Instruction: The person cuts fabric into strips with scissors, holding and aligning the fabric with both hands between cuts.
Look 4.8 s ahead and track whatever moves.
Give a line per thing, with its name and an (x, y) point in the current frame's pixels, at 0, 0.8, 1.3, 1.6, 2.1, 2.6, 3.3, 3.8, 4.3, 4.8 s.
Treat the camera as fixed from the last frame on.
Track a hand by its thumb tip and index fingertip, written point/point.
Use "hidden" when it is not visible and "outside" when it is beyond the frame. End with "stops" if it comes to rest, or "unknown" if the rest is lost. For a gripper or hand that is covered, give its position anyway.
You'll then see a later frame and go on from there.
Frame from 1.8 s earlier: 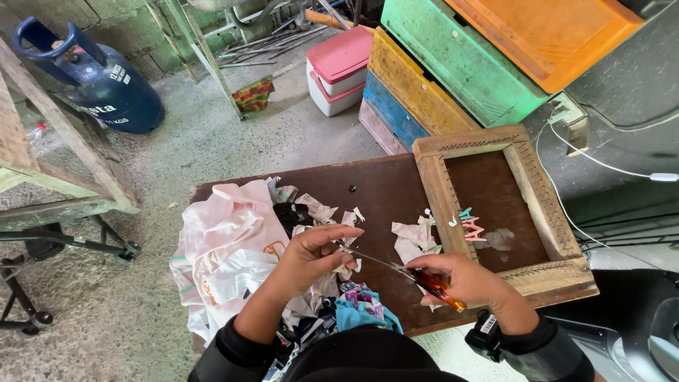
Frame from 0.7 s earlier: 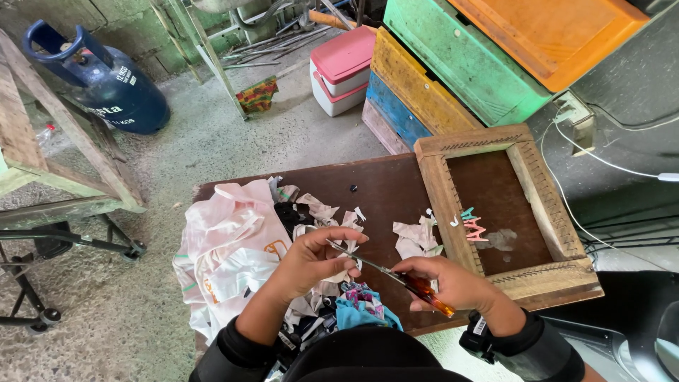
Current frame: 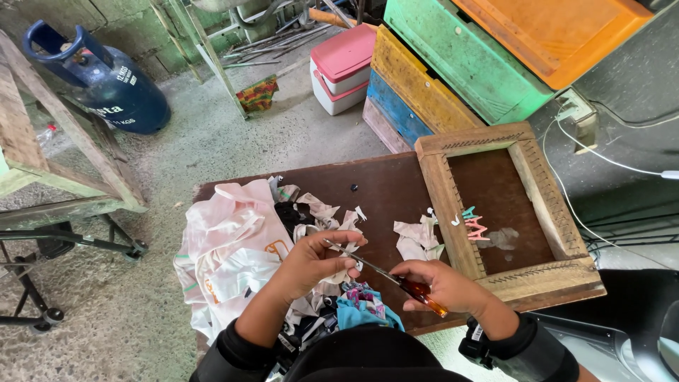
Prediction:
orange-handled scissors: (392, 278) (405, 223) stops
long pale pink fabric strip: (342, 253) (331, 250) (375, 257) (368, 240) (360, 242) (334, 235) (315, 265) (330, 253) (370, 220) (421, 204)
left hand: (348, 262)/(358, 238) (321, 245)/(329, 238) (373, 262)/(392, 252) (256, 243)/(272, 237) (234, 252)/(244, 233) (277, 244)/(288, 240) (304, 278)/(304, 288) (316, 244)/(324, 239) (347, 244)/(350, 235) (290, 238)/(296, 234)
right hand: (403, 308)/(392, 277) (409, 257)/(418, 234) (387, 278)/(362, 225) (447, 248)/(438, 243) (478, 242)/(469, 235) (393, 242)/(380, 235) (331, 272)/(332, 271) (364, 242)/(352, 232) (434, 203)/(425, 195) (569, 164)/(582, 157)

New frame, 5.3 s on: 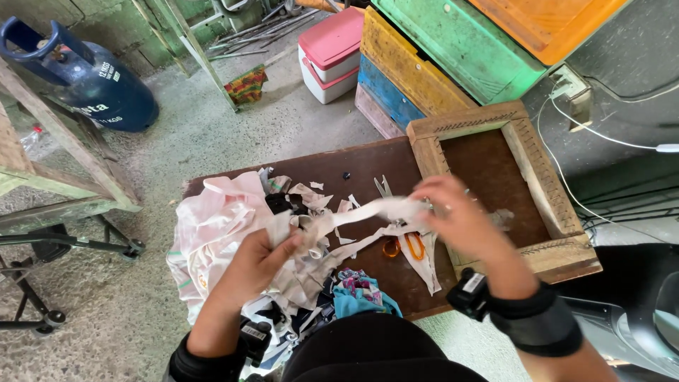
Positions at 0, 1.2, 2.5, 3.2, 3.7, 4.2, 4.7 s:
long pale pink fabric strip: (355, 215) (354, 259) (361, 237) (356, 235) (362, 221) (367, 227) (366, 230)
left hand: (298, 242)/(304, 242) (349, 289)/(368, 285) (345, 248)/(348, 239) (343, 238)/(343, 231) (359, 226)/(357, 205) (368, 237)/(360, 233) (362, 235)/(356, 227)
right hand: (419, 219)/(413, 201) (364, 240)/(343, 249) (378, 227)/(372, 241) (370, 229)/(365, 229) (374, 224)/(361, 222) (382, 229)/(380, 230) (380, 228)/(377, 226)

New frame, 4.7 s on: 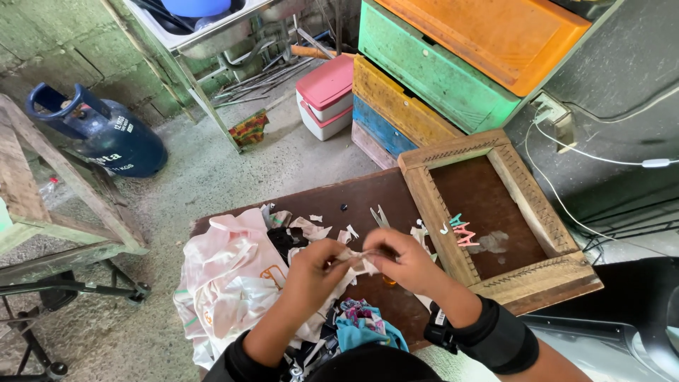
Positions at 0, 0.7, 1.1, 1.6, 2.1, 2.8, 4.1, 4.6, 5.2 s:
long pale pink fabric strip: (356, 259) (348, 241) (354, 251) (350, 236) (372, 251) (386, 245) (380, 245) (378, 248) (376, 255)
left hand: (353, 264)/(347, 257) (345, 244)/(339, 243) (348, 259)/(344, 251) (361, 262)/(364, 251) (371, 262)/(371, 245) (379, 254)/(379, 245) (375, 245)/(372, 237) (372, 250)/(371, 241) (362, 273)/(359, 267)
right hand: (370, 256)/(368, 254) (357, 256)/(360, 245) (367, 251)/(359, 255) (363, 266)/(357, 255) (378, 257)/(376, 259) (386, 242)/(391, 246) (387, 245)/(384, 244) (388, 250)/(384, 247) (397, 257)/(400, 265)

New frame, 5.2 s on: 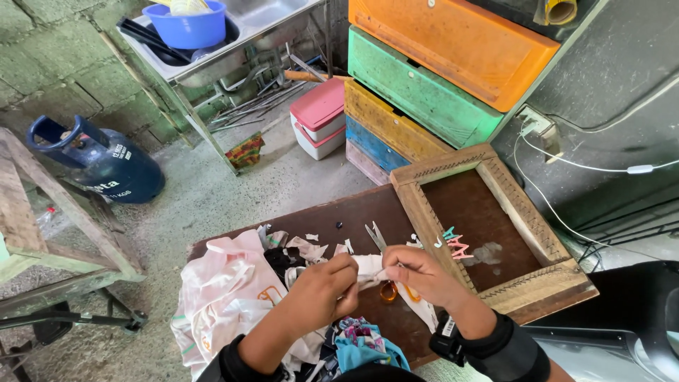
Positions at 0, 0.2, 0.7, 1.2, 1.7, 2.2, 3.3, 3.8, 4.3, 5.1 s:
orange-handled scissors: (387, 258) (387, 258) (387, 258) (387, 258) (388, 256) (385, 260) (403, 252) (374, 279) (368, 284) (368, 303)
long pale pink fabric strip: (368, 270) (364, 286) (389, 296) (375, 291) (351, 271) (340, 271) (327, 272) (330, 264) (331, 280) (326, 289)
left hand: (355, 288)/(352, 282) (342, 296)/(336, 291) (380, 322)/(351, 320) (358, 298)/(339, 296) (348, 279)/(345, 269) (334, 278)/(331, 277) (319, 261)/(320, 261) (323, 263)/(326, 261) (326, 272)/(328, 268) (324, 281)/(339, 273)
right hand: (389, 270)/(393, 279) (387, 310)/(397, 308) (411, 323)/(425, 326) (401, 313)/(406, 311) (393, 276)/(392, 274) (397, 291)/(406, 289) (422, 282)/(417, 250) (407, 335)/(392, 269) (390, 336)/(375, 274) (402, 339)/(373, 305)

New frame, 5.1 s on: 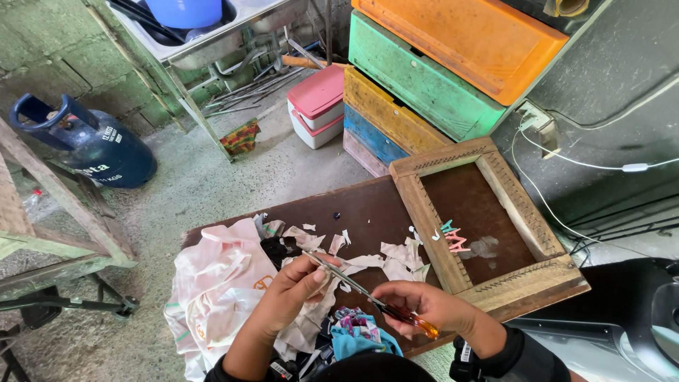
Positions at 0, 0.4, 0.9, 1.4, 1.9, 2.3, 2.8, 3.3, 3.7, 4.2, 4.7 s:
orange-handled scissors: (373, 300) (368, 304) (369, 300) (382, 261) (365, 257) (378, 244) (383, 264) (360, 269) (355, 270) (361, 277) (366, 282)
long pale pink fabric strip: (324, 281) (326, 284) (334, 281) (346, 274) (350, 267) (356, 269) (337, 265) (328, 258) stops
left hand: (322, 273)/(337, 266) (327, 284)/(341, 279) (336, 284)/(347, 277) (348, 274)/(344, 272) (345, 266)/(354, 275) (352, 281)/(355, 272) (329, 259)/(337, 260) (330, 254)/(333, 255) (332, 257)/(332, 261) (329, 255)/(330, 259) (333, 259)/(334, 261)
right hand: (399, 333)/(371, 298) (398, 334)/(364, 301) (396, 332)/(369, 308) (383, 304)/(375, 263) (357, 286)/(365, 245) (370, 275)/(370, 240) (386, 302)/(385, 251) (363, 309)/(363, 263) (357, 312)/(357, 262) (364, 317)/(362, 277) (369, 324)/(361, 283)

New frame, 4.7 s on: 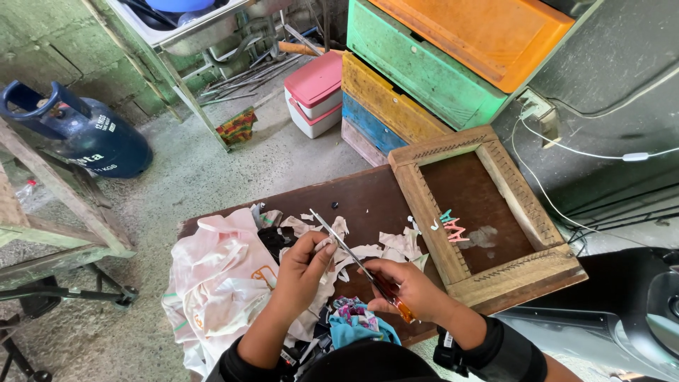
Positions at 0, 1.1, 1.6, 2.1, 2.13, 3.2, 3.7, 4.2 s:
orange-handled scissors: (365, 270) (363, 293) (380, 296) (399, 248) (397, 250) (378, 257) stops
long pale pink fabric strip: (327, 247) (334, 275) (345, 280) (361, 253) (361, 254) (331, 292) (324, 269) (361, 284)
left hand: (332, 248)/(334, 249) (339, 277)/(350, 273) (350, 279)/(359, 274) (363, 258)/(355, 254) (363, 259)/(354, 255) (316, 277)/(331, 270) (2, 347)/(17, 350) (357, 314)/(367, 271)
right hand: (369, 311)/(361, 271) (393, 331)/(364, 302) (399, 333)/(375, 308) (398, 275)/(409, 247) (400, 275)/(410, 250) (346, 313)/(326, 282) (530, 193)/(527, 195) (375, 288)/(362, 271)

